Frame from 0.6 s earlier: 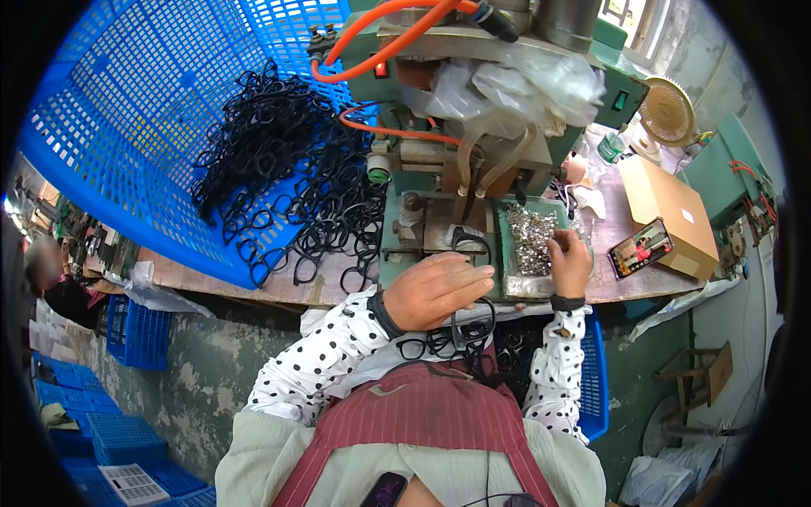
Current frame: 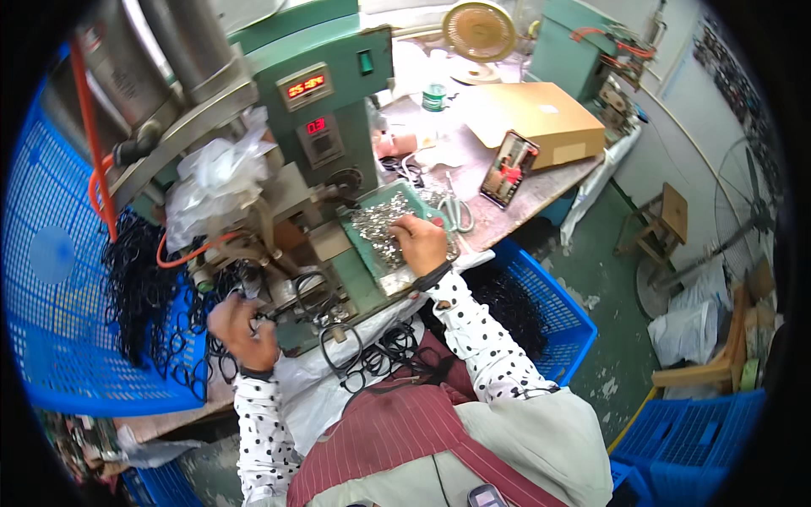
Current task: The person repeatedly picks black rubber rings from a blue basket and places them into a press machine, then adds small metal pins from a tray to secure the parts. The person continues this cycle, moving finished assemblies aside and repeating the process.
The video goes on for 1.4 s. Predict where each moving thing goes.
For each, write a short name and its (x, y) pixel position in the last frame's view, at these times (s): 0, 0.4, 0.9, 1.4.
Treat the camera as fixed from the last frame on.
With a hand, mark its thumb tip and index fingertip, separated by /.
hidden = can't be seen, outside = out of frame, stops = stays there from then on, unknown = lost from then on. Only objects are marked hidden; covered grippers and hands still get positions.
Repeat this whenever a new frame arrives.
black eyeglass frame: hidden (232, 302) (281, 340) (306, 313)
small metal pin: hidden (396, 217) (335, 249) (300, 272)
left hand: (269, 314)/(254, 301) (233, 307)/(226, 307) (279, 322)/(273, 308) (342, 337)/(343, 318)
right hand: (394, 226)/(397, 225) (399, 225)/(399, 221) (343, 254)/(337, 241) (302, 267)/(315, 225)

